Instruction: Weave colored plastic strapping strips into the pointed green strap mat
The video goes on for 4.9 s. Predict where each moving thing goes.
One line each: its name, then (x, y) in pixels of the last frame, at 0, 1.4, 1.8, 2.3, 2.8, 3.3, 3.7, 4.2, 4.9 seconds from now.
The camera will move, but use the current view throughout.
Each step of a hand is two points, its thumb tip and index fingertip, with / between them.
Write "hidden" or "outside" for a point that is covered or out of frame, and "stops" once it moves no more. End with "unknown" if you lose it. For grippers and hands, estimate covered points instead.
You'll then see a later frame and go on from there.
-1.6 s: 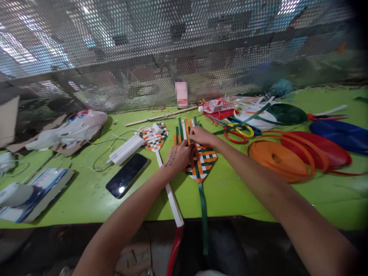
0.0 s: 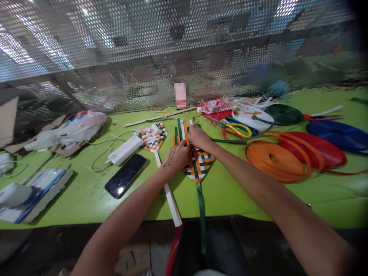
long green strapping strip: (228, 142) (229, 142) (228, 134) (223, 135) (222, 135) (228, 137) (225, 138) (224, 136) (222, 135)
left hand: (193, 149)/(192, 149) (191, 149)/(191, 147) (192, 148)/(193, 147) (192, 148)/(193, 147) (193, 147)/(190, 141) (187, 146)/(185, 146) (188, 149)/(187, 152) stops
right hand: (191, 134)/(188, 133) (190, 133)/(188, 134) (193, 129)/(190, 131) (211, 137)/(209, 135) (206, 139)/(206, 136) (185, 133)/(185, 135) (182, 139)/(183, 139) (184, 136)/(185, 139) (186, 137)/(186, 139)

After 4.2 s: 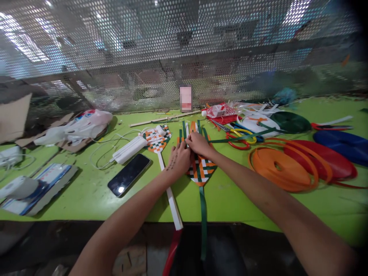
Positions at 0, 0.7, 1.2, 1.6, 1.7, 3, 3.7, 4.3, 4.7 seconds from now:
long green strapping strip: (228, 140) (226, 139) (226, 139) (226, 138) (226, 139) (227, 139) (216, 138) (221, 140) (221, 141)
right hand: (188, 139)/(188, 141) (190, 139)/(189, 141) (189, 140)/(189, 141) (190, 140)/(189, 141) (189, 139)/(189, 141) (189, 140)/(188, 142) (206, 135)/(207, 133) (214, 142)/(219, 136) unknown

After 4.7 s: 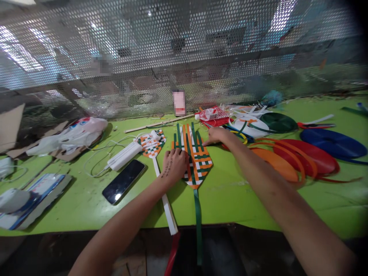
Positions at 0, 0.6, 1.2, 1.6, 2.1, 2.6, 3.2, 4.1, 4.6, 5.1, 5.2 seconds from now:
long green strapping strip: (214, 143) (220, 143) (219, 145) (219, 145) (219, 144) (218, 144) (217, 146) (222, 151) (222, 148) (216, 144) (216, 143)

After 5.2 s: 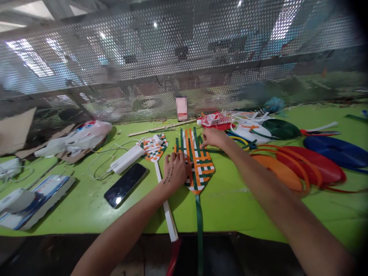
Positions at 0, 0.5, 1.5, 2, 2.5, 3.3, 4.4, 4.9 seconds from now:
left hand: (191, 162)/(184, 156) (179, 164)/(182, 159) (179, 161)/(180, 161) (181, 160)/(180, 163) (180, 160)/(180, 163) (182, 160)/(180, 163) (180, 161)/(181, 160) (181, 160)/(181, 160)
right hand: (199, 148)/(203, 142) (180, 148)/(182, 147) (179, 151)/(181, 149) (182, 152)/(181, 150) (182, 152)/(181, 151) (182, 151)/(182, 152) (180, 151)/(182, 153) (181, 148)/(183, 150)

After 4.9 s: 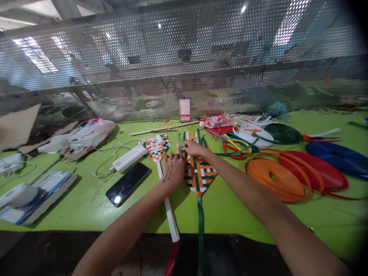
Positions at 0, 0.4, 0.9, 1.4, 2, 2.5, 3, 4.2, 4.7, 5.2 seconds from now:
pointed woven strap mat with green tail: (197, 169) (196, 170) (196, 167) (196, 165) (196, 165) (195, 165) (194, 166) (197, 162) stops
long green strapping strip: (224, 154) (225, 154) (233, 151) (215, 153) (214, 153) (211, 154) (217, 153) (216, 155) (213, 154) (212, 154)
left hand: (183, 161)/(183, 161) (184, 160)/(183, 158) (185, 161)/(184, 157) (178, 154)/(176, 146) (181, 154)/(177, 150) (175, 151)/(173, 148) (173, 150)/(176, 150) (187, 156)/(187, 149) (189, 159)/(186, 148) (187, 158)/(184, 150)
right hand: (183, 149)/(185, 151) (183, 150)/(184, 151) (192, 141)/(189, 140) (220, 154)/(217, 150) (219, 154)/(216, 151) (213, 153)/(211, 153) (194, 186)/(190, 169) (200, 164)/(200, 152) (203, 170)/(205, 146) (206, 161)/(208, 145)

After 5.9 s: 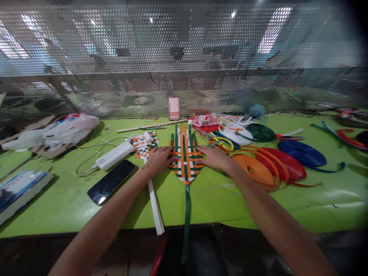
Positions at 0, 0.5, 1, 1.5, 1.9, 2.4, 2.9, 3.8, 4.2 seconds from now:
left hand: (177, 158)/(174, 150) (178, 161)/(174, 152) (179, 162)/(173, 154) (179, 162)/(172, 155) (185, 162)/(180, 153) (187, 162)/(180, 155) (174, 154)/(173, 154) (180, 157)/(176, 148) (181, 159)/(177, 149)

